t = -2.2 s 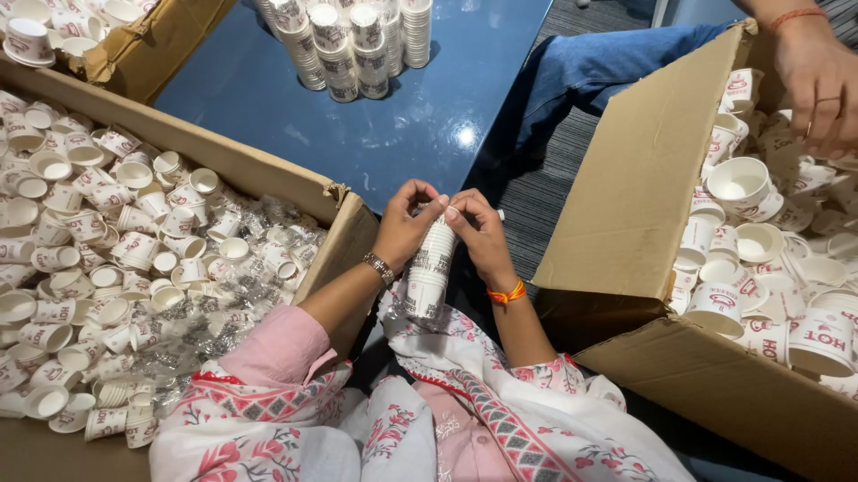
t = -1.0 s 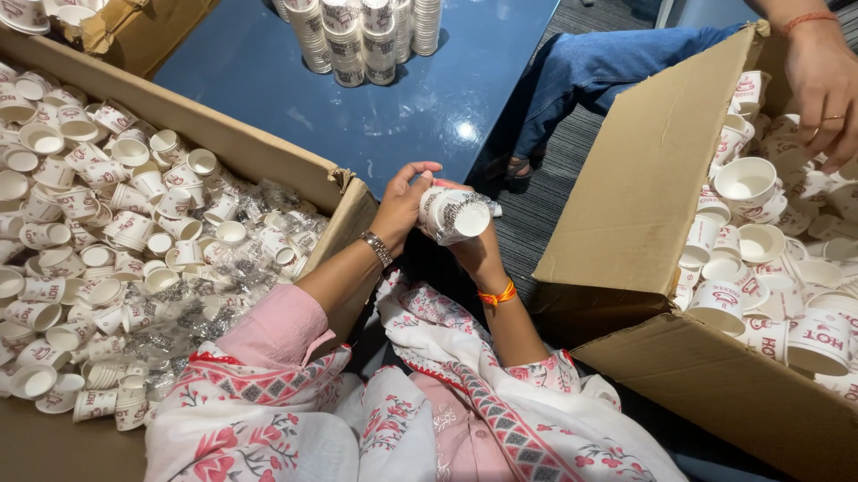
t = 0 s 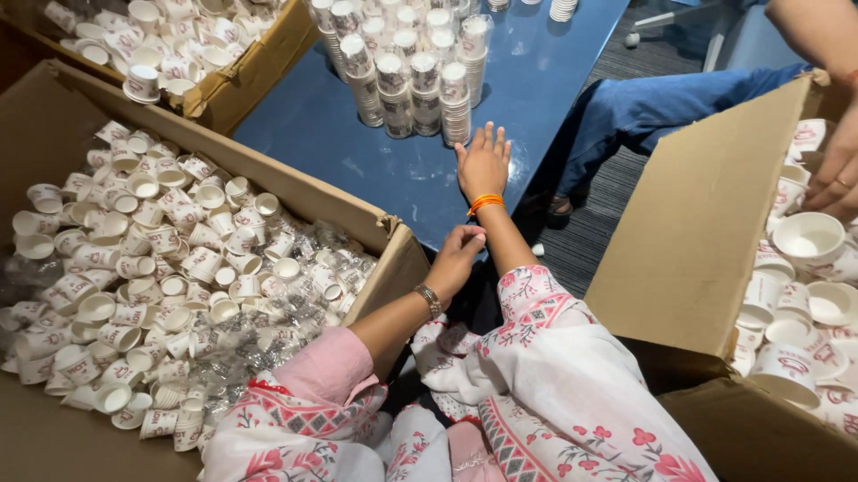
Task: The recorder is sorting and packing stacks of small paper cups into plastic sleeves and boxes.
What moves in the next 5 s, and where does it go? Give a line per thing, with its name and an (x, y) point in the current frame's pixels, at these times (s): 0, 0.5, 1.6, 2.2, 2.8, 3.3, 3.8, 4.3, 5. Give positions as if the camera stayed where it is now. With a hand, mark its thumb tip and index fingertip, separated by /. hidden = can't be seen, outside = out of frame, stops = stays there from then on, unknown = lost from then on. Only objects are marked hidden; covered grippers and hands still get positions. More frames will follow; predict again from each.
upside-down stack of paper cups: hidden hidden hidden hidden hidden (312, 250) (458, 285) (453, 267) (466, 204)
left hand: (480, 238)/(482, 233) (491, 248)/(489, 239) (364, 305)/(359, 285) (369, 316)/(365, 295) (366, 313)/(362, 299) (313, 253)/(321, 246) (440, 253)/(448, 254) (422, 225)/(424, 203) (351, 312)/(355, 287)
right hand: (457, 145)/(483, 125) (469, 169)/(484, 149) (464, 220)/(469, 199) (462, 216)/(467, 196) (462, 216)/(467, 197) (453, 239)/(458, 200) (448, 290)/(455, 259) (433, 280)/(463, 233) (449, 218)/(476, 197)

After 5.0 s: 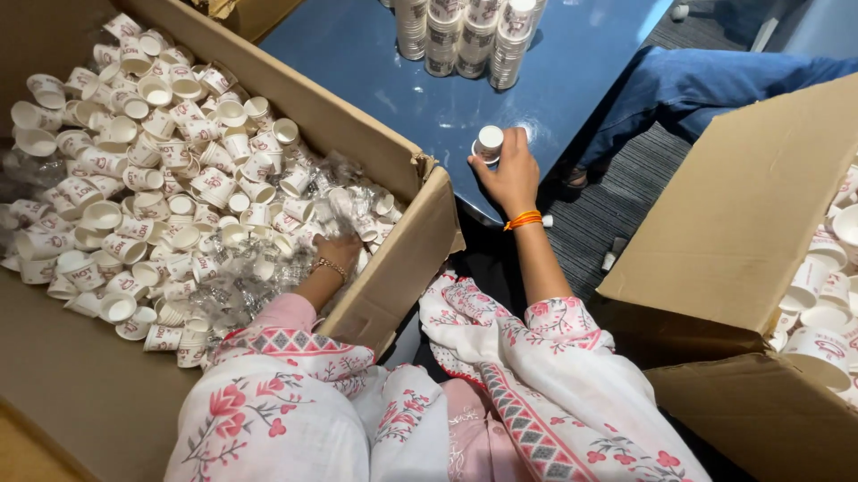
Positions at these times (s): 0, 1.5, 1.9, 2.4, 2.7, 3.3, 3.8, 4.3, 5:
upside-down stack of paper cups: (489, 145) (490, 156) (490, 156) (490, 156) (490, 156) (490, 156) (490, 156) (488, 137) (462, 146)
handful of printed paper cups: hidden (216, 165) (318, 175) (325, 183) (323, 183) (325, 184) (323, 172) (384, 153) (427, 148)
single printed paper cup: hidden hidden hidden hidden hidden (384, 174) (509, 98) (493, 69) (493, 69)
clear printed plastic sleeve: hidden (136, 301) (237, 374) (259, 364) (269, 358) hidden hidden hidden hidden
left hand: (348, 254)/(354, 228) (221, 181)/(187, 111) (325, 188)/(305, 136) (341, 202)/(329, 160) (342, 192)/(328, 165) (343, 186)/(335, 163) (347, 181)/(333, 156) (412, 163)/(396, 136) (450, 144)/(438, 130)
right hand: (468, 160)/(500, 139) (455, 160)/(472, 132) (346, 203)/(360, 164) (335, 210)/(347, 187) (338, 207)/(345, 192) (414, 158)/(384, 160) (515, 105)/(545, 92) (464, 148)/(486, 115) (458, 162)/(463, 123)

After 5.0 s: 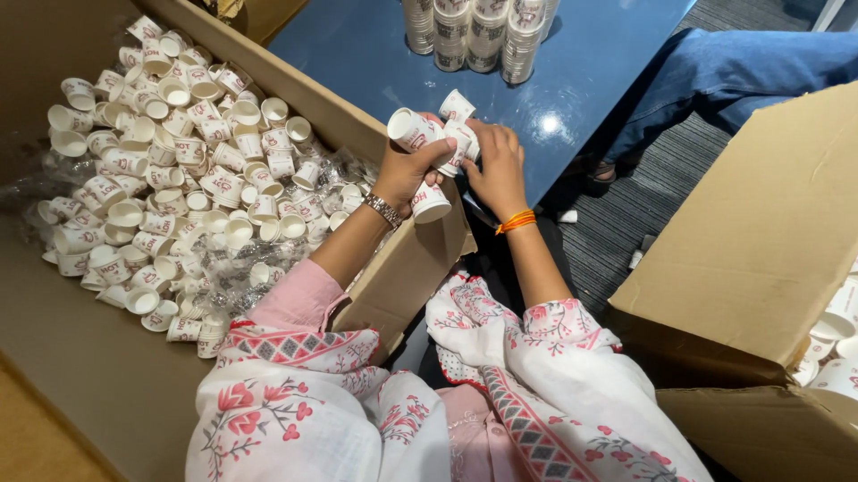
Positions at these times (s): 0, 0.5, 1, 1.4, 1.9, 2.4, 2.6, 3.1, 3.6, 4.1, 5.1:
upside-down stack of paper cups: (466, 145) (499, 125) (490, 127) (490, 127) (490, 127) (498, 119) (500, 122) hidden hidden hidden hidden
handful of printed paper cups: (429, 147) (431, 142) (410, 134) (406, 141) (398, 132) (436, 133) (465, 89) (484, 92) (481, 89) (494, 94) (494, 91)
left hand: (453, 143)/(441, 129) (452, 139)/(439, 124) (422, 119)/(409, 108) (417, 126)/(408, 118) (424, 129)/(408, 118) (463, 140)/(443, 118) (496, 99)/(479, 78) (510, 101)/(489, 82) (507, 100)/(493, 82) (516, 103)/(499, 80) (510, 112)/(499, 95)
right hand: (465, 161)/(470, 121) (484, 142)/(510, 121) (422, 192)/(438, 154) (396, 204)/(410, 178) (490, 132)/(544, 98) (483, 130)/(508, 89) (484, 130)/(509, 96) (480, 128)/(531, 79) (479, 116)/(515, 76) (501, 105)/(518, 75) (500, 107)/(509, 98)

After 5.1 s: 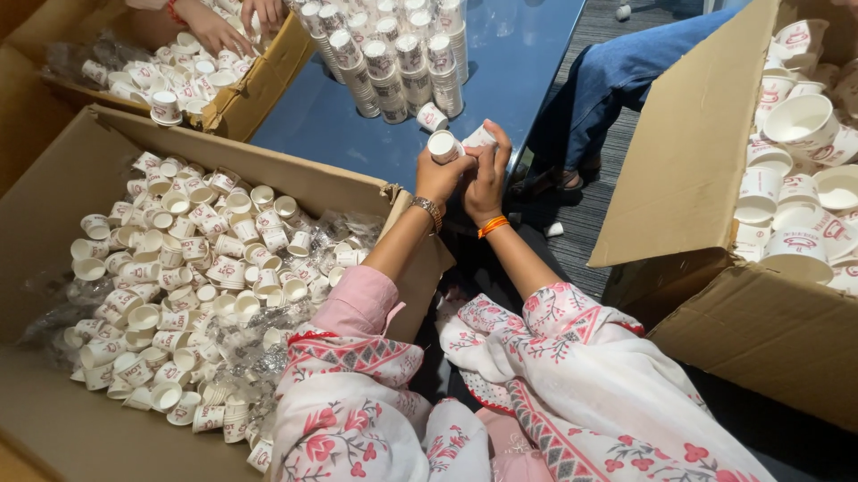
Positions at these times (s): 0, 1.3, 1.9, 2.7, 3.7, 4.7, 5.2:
upside-down stack of paper cups: hidden (453, 155) (456, 170) (466, 152) (447, 152) (439, 159) (436, 160)
single printed paper cup: (432, 118) (432, 118) (429, 112) (420, 148) hidden hidden hidden
handful of printed paper cups: hidden hidden hidden hidden hidden (269, 189) (419, 180)
left hand: (472, 159)/(461, 147) (469, 163)/(441, 150) (475, 178)/(449, 163) (479, 163)/(453, 139) (288, 228)/(280, 200) (271, 182)/(263, 177) (424, 180)/(420, 167)
right hand: (462, 157)/(468, 148) (453, 139)/(448, 110) (429, 147)/(426, 122) (452, 160)/(439, 134) (431, 166)/(459, 141) (421, 179)/(448, 157) (461, 214)/(462, 183)

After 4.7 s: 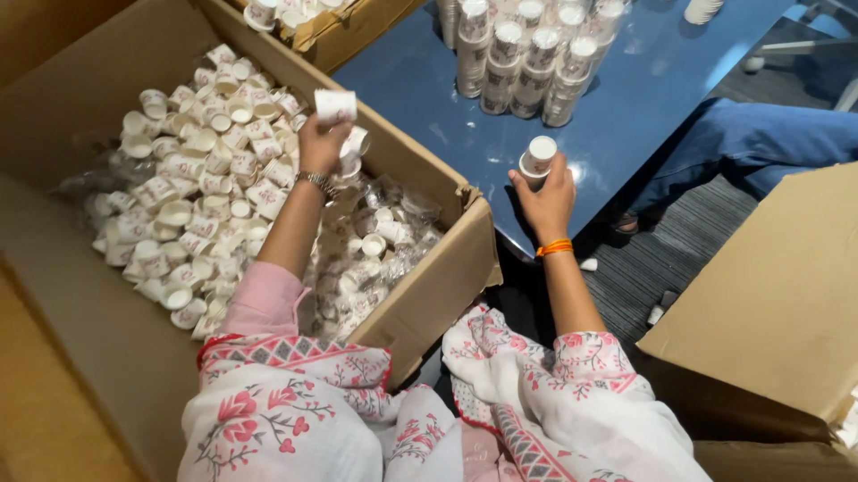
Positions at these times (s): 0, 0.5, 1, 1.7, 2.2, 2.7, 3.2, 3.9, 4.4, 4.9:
handful of printed paper cups: (343, 131) (518, 177) (531, 203) (527, 201) (530, 203) (525, 247) (590, 175) (553, 141) stops
left hand: (349, 125)/(341, 116) (524, 179)/(522, 164) (531, 194)/(537, 192) (521, 198)/(527, 200) (523, 197)/(535, 196) (518, 194)/(522, 188) (520, 189)/(529, 180) (514, 179)/(508, 151) (313, 201)/(289, 188) (335, 175)/(334, 161)
right hand: (509, 173)/(544, 159) (565, 232)/(567, 196) (549, 223)/(550, 197) (573, 103)/(559, 119) (562, 153)/(569, 139) (552, 147)/(564, 132) (574, 180)/(601, 164) (533, 177)/(573, 142) (559, 186)/(574, 167) (550, 177)/(562, 165)

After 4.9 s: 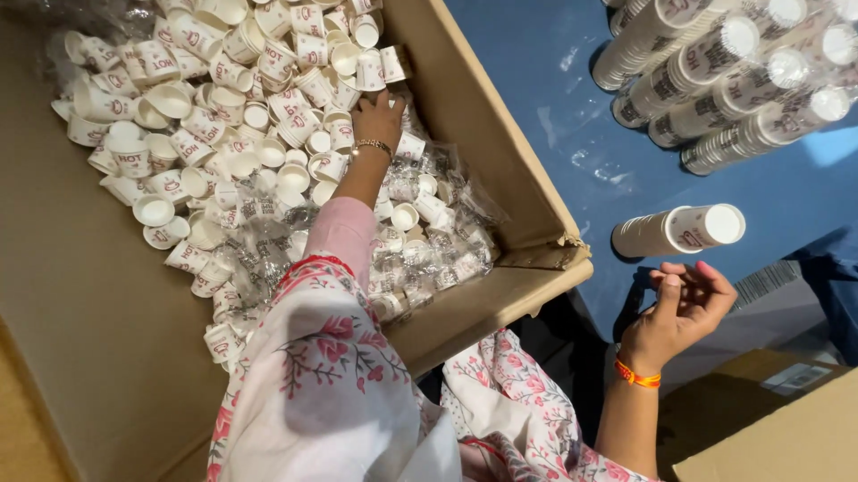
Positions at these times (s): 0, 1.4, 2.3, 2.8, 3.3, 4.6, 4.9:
handful of printed paper cups: (378, 72) (592, 448) (621, 472) (624, 474) (616, 468) outside (566, 480)
left hand: (392, 118)/(397, 100) (578, 443)/(576, 435) (601, 465)/(592, 441) outside/(603, 435) (591, 480)/(597, 440) outside/(565, 460) (575, 428)/(564, 418)
right hand: (674, 273)/(698, 267) (598, 473)/(614, 424) outside/(677, 464) outside outside/(664, 469) outside/(591, 472) outside/(592, 473)

